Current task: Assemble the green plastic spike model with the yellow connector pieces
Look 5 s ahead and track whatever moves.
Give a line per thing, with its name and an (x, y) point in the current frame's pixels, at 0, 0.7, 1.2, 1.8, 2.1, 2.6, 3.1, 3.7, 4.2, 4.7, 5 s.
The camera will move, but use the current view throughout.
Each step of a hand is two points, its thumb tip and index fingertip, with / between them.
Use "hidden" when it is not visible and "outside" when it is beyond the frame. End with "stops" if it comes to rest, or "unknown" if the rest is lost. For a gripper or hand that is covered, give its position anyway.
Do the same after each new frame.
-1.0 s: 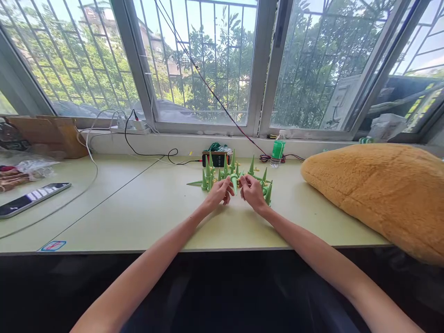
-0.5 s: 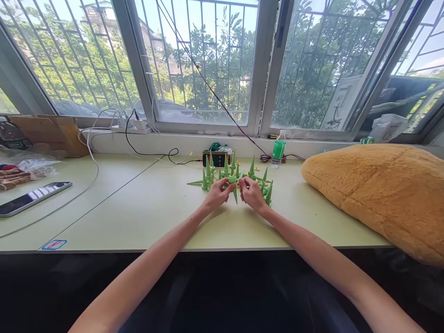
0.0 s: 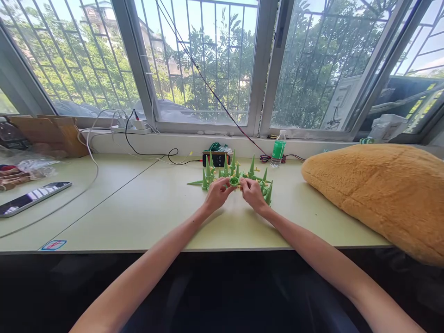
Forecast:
green plastic spike model: (234, 182) (234, 186) (234, 185) (233, 182) (235, 185) (234, 182) (232, 184) (232, 184) (232, 181) (228, 187) (227, 188)
left hand: (237, 185)/(236, 184) (234, 180)/(233, 186) (236, 186)/(236, 184) (232, 176)/(230, 189) (235, 182)/(232, 190) (237, 186)/(233, 180) (231, 175)/(232, 191) (236, 185)/(233, 186) (229, 174)/(230, 187) (232, 179)/(229, 191) (232, 180)/(228, 191)
right hand: (240, 177)/(242, 190) (239, 179)/(242, 190) (240, 179)/(244, 192) (239, 178)/(242, 189) (240, 178)/(244, 189) (240, 177)/(243, 189) (238, 180)/(240, 190) (237, 181)/(246, 192) (239, 179)/(242, 190) (234, 184)/(235, 186) (234, 185)/(237, 193)

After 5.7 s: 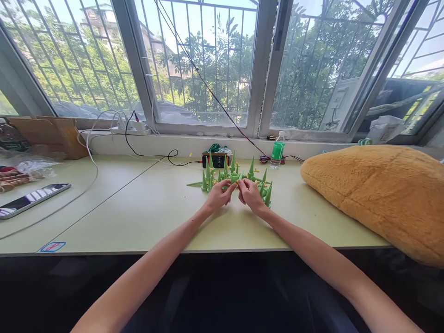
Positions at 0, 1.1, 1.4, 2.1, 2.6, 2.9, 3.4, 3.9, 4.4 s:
left hand: (238, 185)/(234, 189) (235, 186)/(235, 183) (237, 187)/(235, 182) (233, 182)/(232, 194) (237, 188)/(233, 185) (232, 180)/(230, 189) (234, 183)/(233, 192) (237, 188)/(234, 187) (231, 178)/(231, 187)

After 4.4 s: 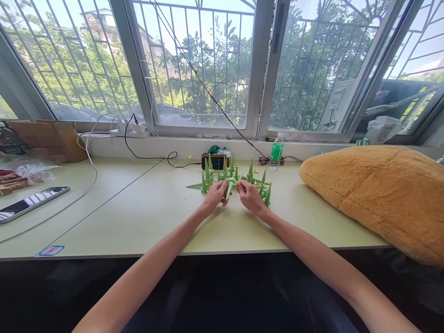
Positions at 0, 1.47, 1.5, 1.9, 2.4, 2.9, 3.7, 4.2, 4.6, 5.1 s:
green plastic spike model: (230, 186) (230, 188) (230, 188) (230, 190) (230, 193) (229, 195) (231, 190) (229, 186) stops
left hand: (230, 179)/(230, 189) (233, 185)/(232, 192) (233, 185)/(232, 192) (232, 184)/(231, 193) (233, 186)/(232, 195) (233, 186)/(233, 196) (237, 188)/(233, 187) (239, 190)/(237, 192) (238, 188)/(235, 194) (236, 190)/(231, 197)
right hand: (237, 183)/(241, 192) (233, 184)/(238, 193) (233, 184)/(239, 193) (232, 182)/(236, 193) (232, 186)/(237, 196) (231, 189)/(235, 199) (237, 183)/(241, 196) (237, 180)/(240, 198) (242, 167)/(248, 182) (249, 181)/(246, 181)

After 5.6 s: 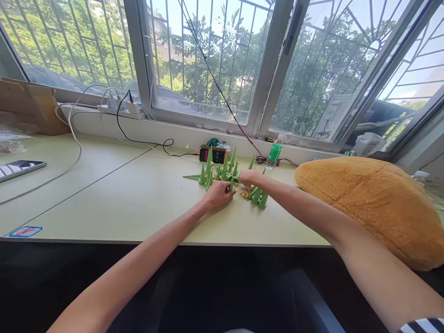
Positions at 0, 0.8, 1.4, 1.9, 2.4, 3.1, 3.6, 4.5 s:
green plastic spike model: (231, 185) (231, 185) (229, 183) (225, 177) (225, 177) (229, 178) stops
yellow connector piece: hidden hidden (236, 171) (236, 179) (235, 181) stops
left hand: (236, 191)/(229, 195) (235, 193)/(228, 196) (232, 190)/(227, 194) (227, 182)/(226, 186) (228, 180)/(229, 181) (232, 182)/(231, 183) (233, 183)/(231, 186) (233, 184)/(229, 189)
right hand: (247, 185)/(241, 185) (244, 184)/(240, 183) (239, 175)/(235, 175) (239, 180)/(234, 181) (241, 179)/(234, 181) (236, 180)/(235, 183) (237, 178)/(239, 189) (237, 178)/(238, 191)

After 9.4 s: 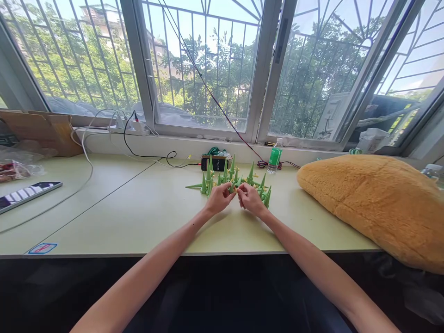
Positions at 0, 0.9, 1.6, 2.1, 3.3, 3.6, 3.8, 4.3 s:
green plastic spike model: (231, 188) (233, 188) (232, 190) (233, 191) (234, 195) (235, 196) (234, 194) (225, 184)
left hand: (237, 194)/(232, 195) (238, 192)/(233, 196) (237, 190)/(237, 191) (237, 191)/(237, 193) (234, 198)/(238, 196) (233, 198)/(238, 197) (235, 196)/(237, 195) (229, 194)/(223, 199)
right hand: (237, 189)/(239, 193) (238, 186)/(241, 197) (237, 186)/(240, 196) (237, 186)/(241, 198) (237, 189)/(243, 199) (236, 189)/(243, 198) (236, 186)/(242, 198) (227, 204)/(239, 210)

